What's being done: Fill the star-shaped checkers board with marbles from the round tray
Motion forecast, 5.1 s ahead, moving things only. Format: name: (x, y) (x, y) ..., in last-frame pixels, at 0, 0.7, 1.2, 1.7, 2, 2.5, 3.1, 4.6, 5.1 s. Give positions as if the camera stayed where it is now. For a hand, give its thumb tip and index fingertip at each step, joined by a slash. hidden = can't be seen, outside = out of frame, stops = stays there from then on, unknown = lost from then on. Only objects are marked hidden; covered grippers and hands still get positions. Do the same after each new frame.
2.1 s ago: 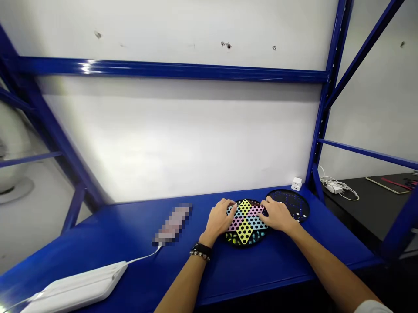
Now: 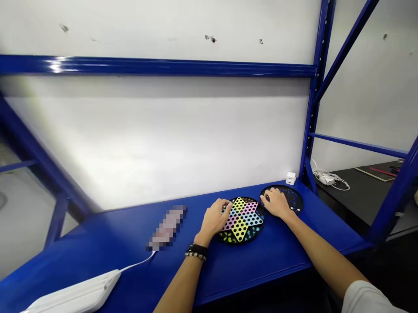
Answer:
left hand: (230, 203)/(231, 207) (231, 204)/(231, 207) (231, 204)/(232, 206) (232, 204)/(232, 207) (232, 204)/(232, 207) (233, 211)/(231, 207) (232, 219)/(239, 212) (236, 218)/(241, 214) (235, 217)/(240, 212)
right hand: (262, 197)/(266, 201) (252, 209)/(258, 216) (249, 216)/(257, 219) (252, 211)/(258, 222) (257, 197)/(261, 211) (271, 193)/(274, 198) (255, 205)/(251, 203) (251, 204)/(257, 212) (252, 199)/(257, 208)

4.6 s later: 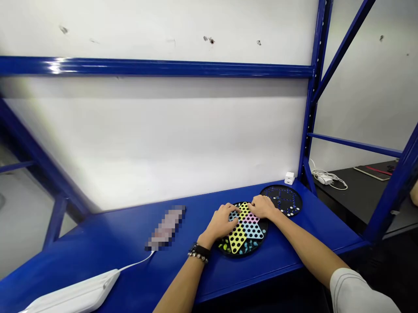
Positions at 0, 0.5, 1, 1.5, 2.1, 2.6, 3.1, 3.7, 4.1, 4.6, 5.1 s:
left hand: (235, 218)/(240, 214) (234, 217)/(239, 212) (235, 214)/(233, 210) (233, 219)/(227, 216) (228, 217)/(230, 209) (226, 212)/(224, 208) (232, 215)/(234, 209) (233, 214)/(235, 210) (233, 214)/(235, 210) (233, 214)/(235, 210) (229, 212)/(230, 209)
right hand: (250, 204)/(255, 212) (251, 199)/(256, 208) (273, 191)/(275, 197) unknown

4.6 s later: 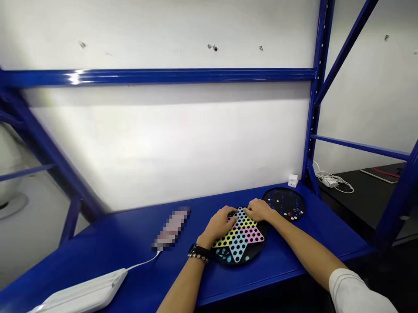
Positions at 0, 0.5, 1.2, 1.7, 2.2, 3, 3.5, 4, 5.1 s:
star-shaped checkers board with round black base: (238, 233) (239, 233) (240, 233) (247, 231) (247, 231) (246, 232) (246, 232) (246, 232) (246, 226)
left hand: (236, 216)/(238, 212) (232, 214)/(233, 211) (233, 215)/(236, 209) (234, 214)/(234, 215) (234, 212)/(231, 223) (229, 201)/(226, 218) (258, 196)/(257, 204) (256, 205)/(260, 194) (226, 227)/(227, 220)
right hand: (243, 208)/(250, 215) (269, 189)/(273, 197) (243, 216)/(248, 212) (241, 221)/(242, 211) (241, 220)/(242, 211) (241, 201)/(241, 204) (259, 192)/(247, 201) (262, 186)/(265, 194) (247, 214)/(252, 209)

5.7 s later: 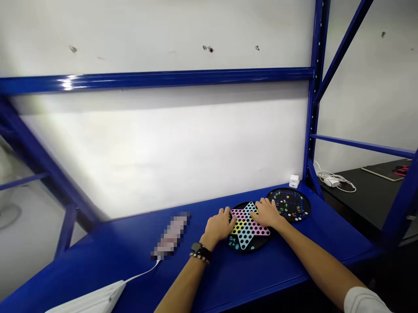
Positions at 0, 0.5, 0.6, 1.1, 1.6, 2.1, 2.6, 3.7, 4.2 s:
left hand: (234, 216)/(230, 214) (234, 215)/(231, 214) (233, 216)/(231, 217) (232, 217)/(231, 224) (230, 216)/(229, 225) (227, 206)/(226, 220) (263, 199)/(261, 203) (228, 228)/(226, 225) (230, 218)/(229, 221)
right hand: (251, 211)/(256, 209) (252, 211)/(256, 209) (252, 211)/(256, 209) (252, 212)/(256, 210) (252, 212)/(257, 210) (250, 201)/(253, 203) (257, 195)/(252, 202) (266, 194)/(269, 195) (248, 211)/(252, 208)

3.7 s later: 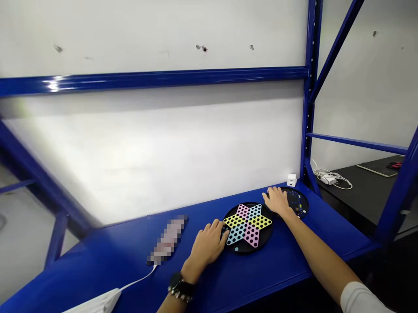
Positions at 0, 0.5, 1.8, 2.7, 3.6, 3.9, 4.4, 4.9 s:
left hand: (227, 229)/(225, 226) (229, 219)/(228, 222) (262, 201)/(262, 191) (238, 220)/(239, 209) stops
right hand: (264, 193)/(268, 195) (247, 211)/(250, 208) (260, 185)/(253, 197) (238, 227)/(237, 212) unknown

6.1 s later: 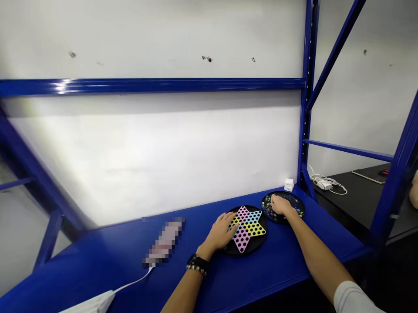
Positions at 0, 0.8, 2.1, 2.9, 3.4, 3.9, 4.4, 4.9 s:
right hand: (272, 203)/(272, 203) (280, 184)/(278, 189) (270, 203)/(271, 206) (278, 187)/(278, 190) (270, 195)/(271, 197) unknown

